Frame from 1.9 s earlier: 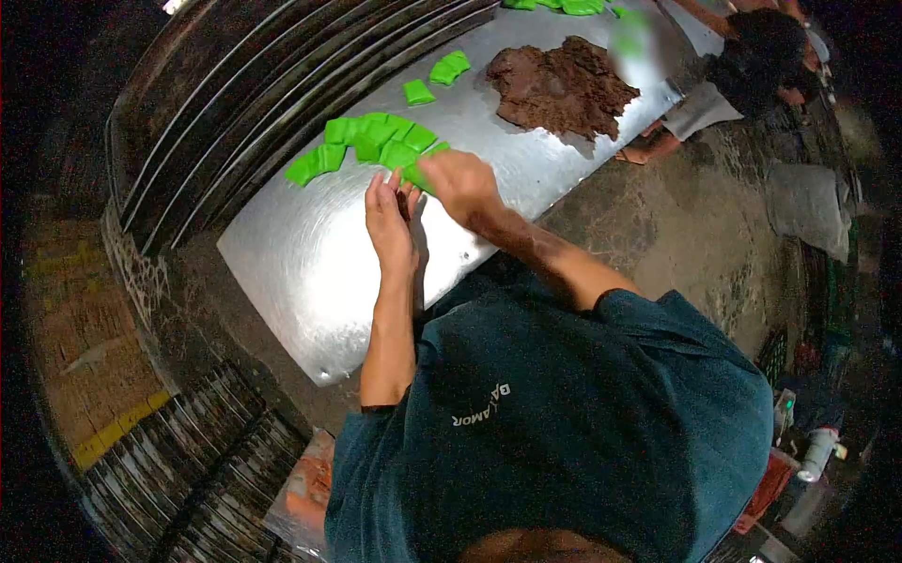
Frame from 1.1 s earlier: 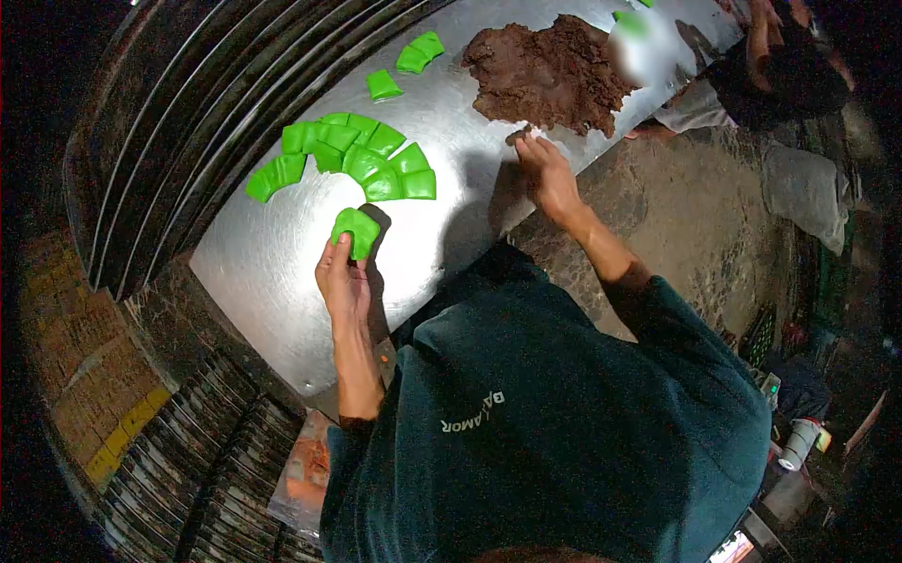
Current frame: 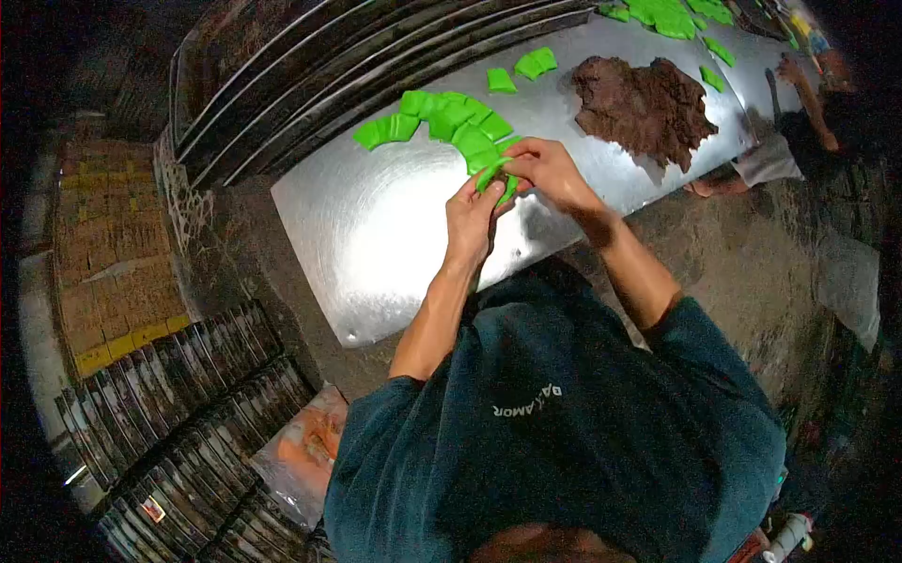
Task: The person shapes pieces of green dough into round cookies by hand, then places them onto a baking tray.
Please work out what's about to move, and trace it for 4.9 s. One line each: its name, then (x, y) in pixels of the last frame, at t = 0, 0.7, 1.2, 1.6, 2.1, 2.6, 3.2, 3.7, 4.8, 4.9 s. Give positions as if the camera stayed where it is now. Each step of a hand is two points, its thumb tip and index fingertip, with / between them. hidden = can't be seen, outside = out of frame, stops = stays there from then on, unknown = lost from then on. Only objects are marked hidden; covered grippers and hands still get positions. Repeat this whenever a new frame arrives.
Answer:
green dough piece: (496, 179) (486, 143) (414, 204) (412, 221) (499, 243) (511, 233) (525, 221) outside stops
green dough piece: hidden hidden hidden hidden hidden hidden hidden (429, 210) (481, 186) (479, 180)
left hand: (501, 177)/(503, 164) (463, 108)/(496, 124) (376, 181)/(417, 177) (367, 198)/(413, 203) (391, 267)/(397, 255) (349, 303)/(354, 294) (436, 128)/(436, 116) (419, 202)/(420, 198) (480, 183)/(484, 184) (475, 181)/(477, 179)
right hand: (511, 170)/(505, 160) (502, 150)/(494, 126) (414, 211)/(403, 196) (404, 231)/(392, 215) (508, 256)/(503, 247) (453, 234)/(436, 201) (515, 207)/(506, 176) outside (566, 142)/(567, 135) (587, 129)/(588, 124)

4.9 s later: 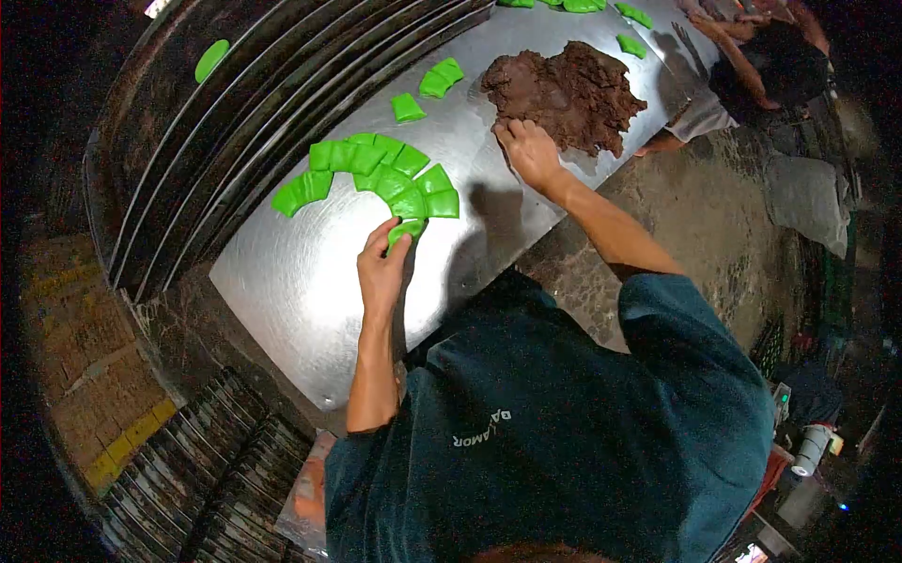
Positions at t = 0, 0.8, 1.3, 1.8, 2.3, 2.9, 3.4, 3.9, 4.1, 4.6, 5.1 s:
green dough piece: (406, 232) (387, 248) (366, 259) (362, 266) (339, 273) (435, 287) (384, 262) (305, 223) (121, 118) (168, 122) (168, 122)
green dough piece: (283, 203) (283, 203) (283, 203) (283, 203) (283, 203) (283, 203) (283, 203) (273, 234) (284, 299) (306, 306) (286, 256)
lump of brown filling: (500, 127) (451, 189) hidden hidden hidden hidden hidden hidden hidden hidden hidden
left hand: (402, 235)/(404, 231) (373, 249)/(382, 240) (366, 263)/(364, 246) (339, 254)/(349, 234) (292, 268)/(337, 251) (363, 326)/(364, 309) (296, 299)/(292, 290) (277, 235)/(269, 239) (282, 303)/(276, 301) (302, 311)/(292, 310) (261, 253)/(282, 246)
right hand: (508, 144)/(507, 138) (447, 207)/(449, 191) (374, 255)/(368, 243) (377, 262)/(359, 235) (348, 283)/(336, 260) (450, 296)/(447, 291) (400, 284)/(376, 255) (311, 226)/(287, 193) (135, 123)/(122, 108) (212, 71)/(208, 48) (287, 263)/(286, 241)

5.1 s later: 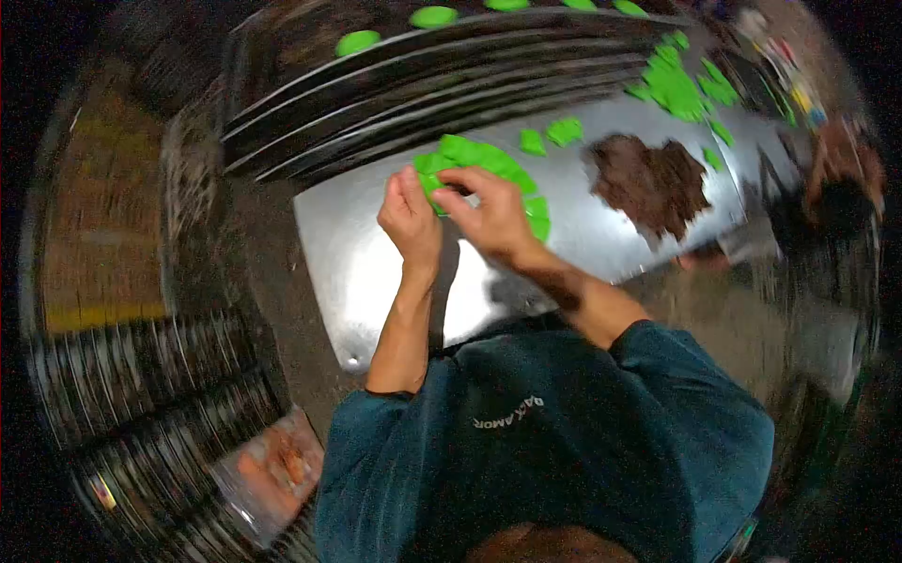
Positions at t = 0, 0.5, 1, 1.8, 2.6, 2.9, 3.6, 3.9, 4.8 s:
green dough piece: (430, 190) (527, 235) (477, 212) (377, 279) (515, 214) (526, 198) (441, 252) (424, 272) hidden
lump of brown filling: hidden hidden (614, 210) (607, 225) (517, 214) hidden hidden hidden hidden
left hand: (421, 172)/(436, 179) (524, 220)/(529, 220) (477, 213)/(477, 205) (375, 278)/(377, 273) (509, 207)/(515, 204) (531, 208)/(521, 188) (409, 229)/(446, 239) (398, 243)/(432, 253) (364, 310)/(365, 301)
right hand: (442, 189)/(445, 175) (537, 248)/(539, 231) (622, 215)/(619, 206) (613, 244)/(614, 223) (531, 194)/(527, 181) (542, 213)/(542, 193) (452, 267)/(444, 251) (428, 270)/(422, 256) (450, 262)/(440, 231)

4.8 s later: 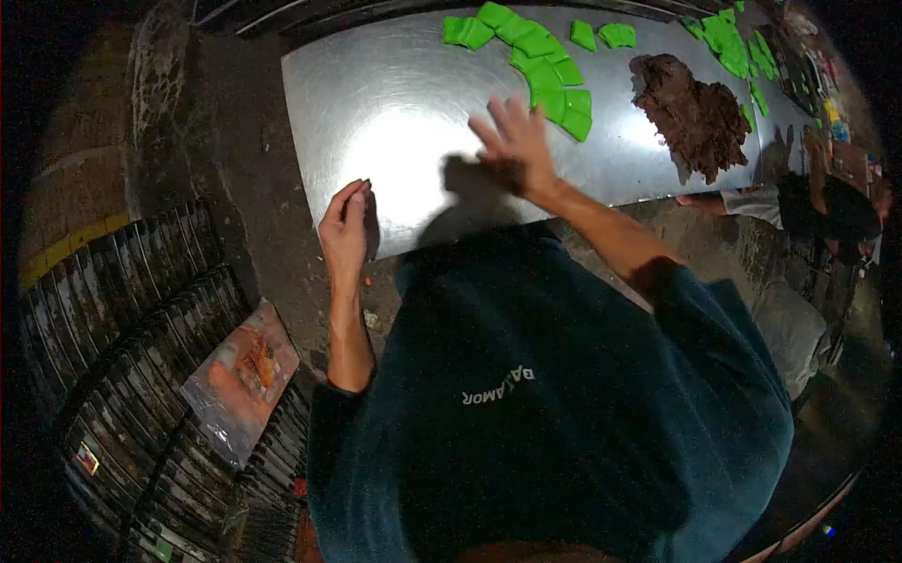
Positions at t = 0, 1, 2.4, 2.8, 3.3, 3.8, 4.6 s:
green dough piece: (454, 30) (360, 168) (532, 115) (494, 113) (500, 125) (535, 125) (575, 92)
left hand: (365, 191)/(366, 179) (359, 169)/(346, 162) (529, 113)/(531, 112) (492, 108)/(485, 94) (494, 121)/(497, 116) (532, 122)/(532, 116) (578, 92)/(575, 82)
right hand: (488, 140)/(484, 102) outside (631, 108)/(638, 110) (647, 134)/(650, 126) (653, 123)/(657, 118) (677, 137)/(680, 133) (582, 95)/(572, 90)

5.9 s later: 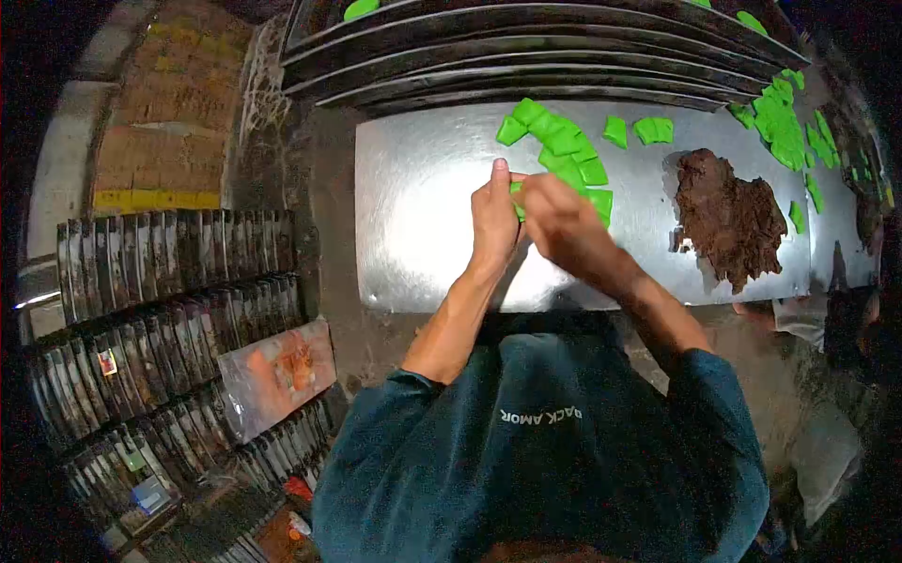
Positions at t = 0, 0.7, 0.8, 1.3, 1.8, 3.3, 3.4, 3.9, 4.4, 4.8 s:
green dough piece: (517, 198) (503, 283) (524, 262) (644, 130) (732, 21) hidden hidden hidden hidden hidden
green dough piece: (510, 131) (510, 131) (510, 131) (510, 131) (463, 170) (557, 238) (559, 232) (548, 221) (515, 220) (530, 217)
lump of brown filling: hidden hidden hidden hidden hidden hidden (688, 228) (687, 242) (656, 239) hidden
left hand: (496, 162)/(531, 185) (314, 292)/(315, 281) (326, 300)/(326, 288) (453, 160)/(445, 150) (465, 165)/(459, 156) (553, 228)/(560, 225) (550, 220)/(557, 215) (544, 211)/(550, 203) (508, 211)/(516, 209) (524, 199)/(538, 196)
right hand: (534, 219)/(519, 194) (487, 236)/(480, 200) (499, 240)/(498, 209) (518, 242)/(521, 213) (746, 31)/(745, 14) (651, 246)/(656, 232) (683, 245)/(687, 227) (683, 255)/(685, 248) (648, 241)/(654, 232) (542, 226)/(535, 200)

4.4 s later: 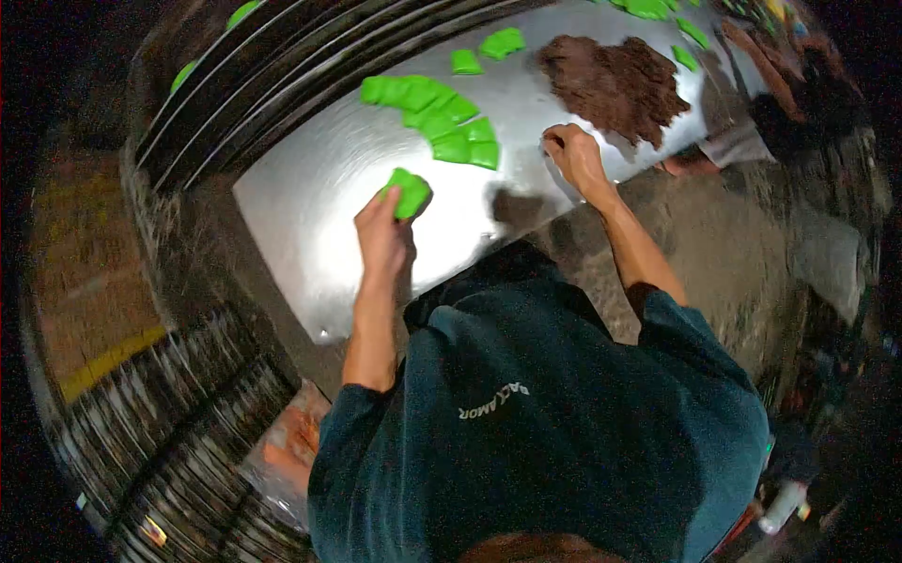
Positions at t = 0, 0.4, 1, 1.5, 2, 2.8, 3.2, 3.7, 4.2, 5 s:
green dough piece: (406, 193) (417, 183) (465, 140) (374, 184) (344, 237) (450, 244) (467, 242) (489, 240) outside hidden
green dough piece: (451, 148) (451, 148) (451, 148) (451, 148) (451, 148) (451, 148) (444, 154) (436, 163) (427, 172) (413, 151)
left hand: (393, 188)/(401, 182) (402, 168)/(414, 159) (466, 143)/(449, 121) (336, 161)/(377, 161) (304, 212)/(355, 214) (390, 263)/(399, 252) (315, 341)/(313, 332) (439, 149)/(420, 158) (418, 165)/(407, 162) (375, 142)/(398, 148)
right hand: (545, 144)/(546, 134) (431, 183)/(410, 163) (475, 150)/(468, 127) (383, 174)/(371, 159) (352, 245)/(337, 236) (466, 254)/(453, 247) (399, 229)/(380, 201) (489, 231)/(475, 209) outside (411, 110)/(412, 132)

